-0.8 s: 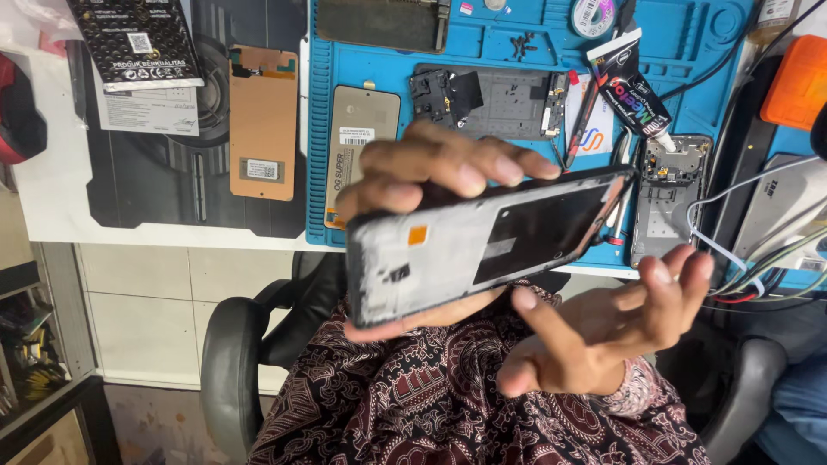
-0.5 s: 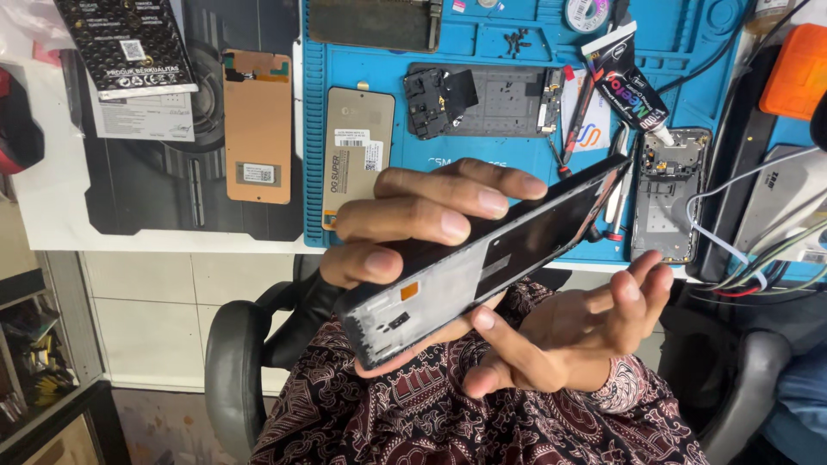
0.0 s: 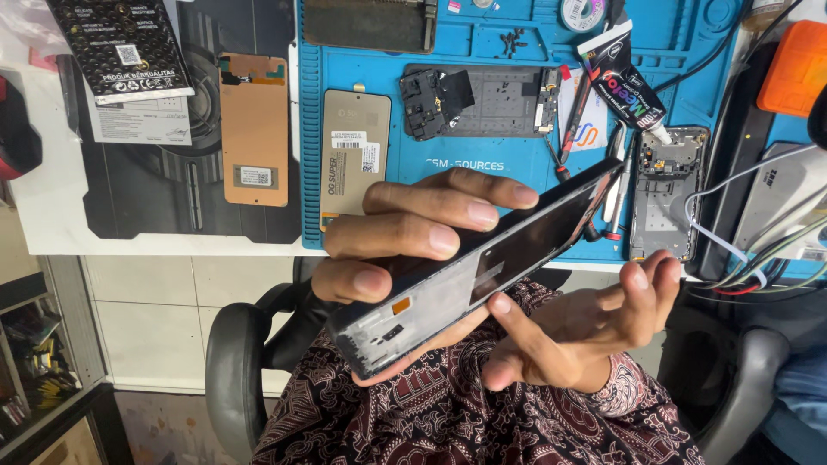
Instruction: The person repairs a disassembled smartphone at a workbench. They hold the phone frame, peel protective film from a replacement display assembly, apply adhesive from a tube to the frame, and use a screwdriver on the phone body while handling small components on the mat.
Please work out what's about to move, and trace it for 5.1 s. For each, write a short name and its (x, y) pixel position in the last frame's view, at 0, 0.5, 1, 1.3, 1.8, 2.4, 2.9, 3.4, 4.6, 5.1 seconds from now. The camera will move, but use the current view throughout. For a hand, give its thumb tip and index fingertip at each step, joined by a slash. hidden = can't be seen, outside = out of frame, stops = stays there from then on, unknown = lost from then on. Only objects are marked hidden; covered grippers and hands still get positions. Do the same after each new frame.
phone frame with silver and black interior: (476, 274) (475, 276) (471, 271) (461, 262) (454, 246) (454, 253) (449, 264) (462, 278) (511, 292) (513, 282)
left hand: (365, 389)/(371, 275) (382, 402)/(371, 274) (380, 403)/(363, 269) (345, 378)/(367, 253) (342, 388)/(347, 215) (321, 371)/(354, 203) (297, 353)/(368, 195) (333, 394)/(374, 217) (351, 386)/(421, 214) (365, 350)/(468, 211)
right hand: (496, 391)/(495, 298) (497, 391)/(494, 300) (507, 389)/(497, 299) (521, 382)/(514, 294) (494, 367)/(498, 284) (571, 369)/(548, 274) (700, 269)/(728, 251) (731, 271)/(714, 251) (531, 233)/(590, 130) (604, 147)/(638, 98)

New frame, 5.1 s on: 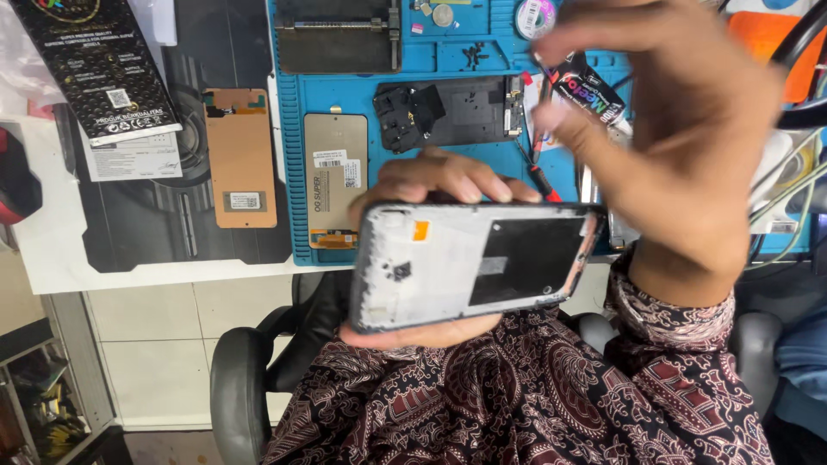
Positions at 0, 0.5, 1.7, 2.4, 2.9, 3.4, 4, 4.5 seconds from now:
phone frame with silver and black interior: (477, 264) (462, 236) (268, 325) (248, 269) (233, 277) (216, 276) (302, 193) (399, 171)
gold-backed replacement display with orange flex cable: (336, 180) (336, 180) (336, 180) (336, 180) (336, 180) (236, 239) (484, 173) (767, 142)
left hand: (343, 344)/(425, 199) (314, 278)/(398, 177) (168, 308)/(315, 281) (174, 268)/(267, 245) (157, 267)/(253, 231) (124, 273)/(226, 213) (218, 236)/(335, 137) (369, 273)/(405, 78)
right hand: (545, 128)/(567, 78) (670, 234)/(719, 193) (436, 215)/(422, 122) (314, 210)/(336, 152) (325, 191)/(363, 146) (311, 201)/(312, 164) (587, 175)/(504, 89) (598, 232)/(792, 117)

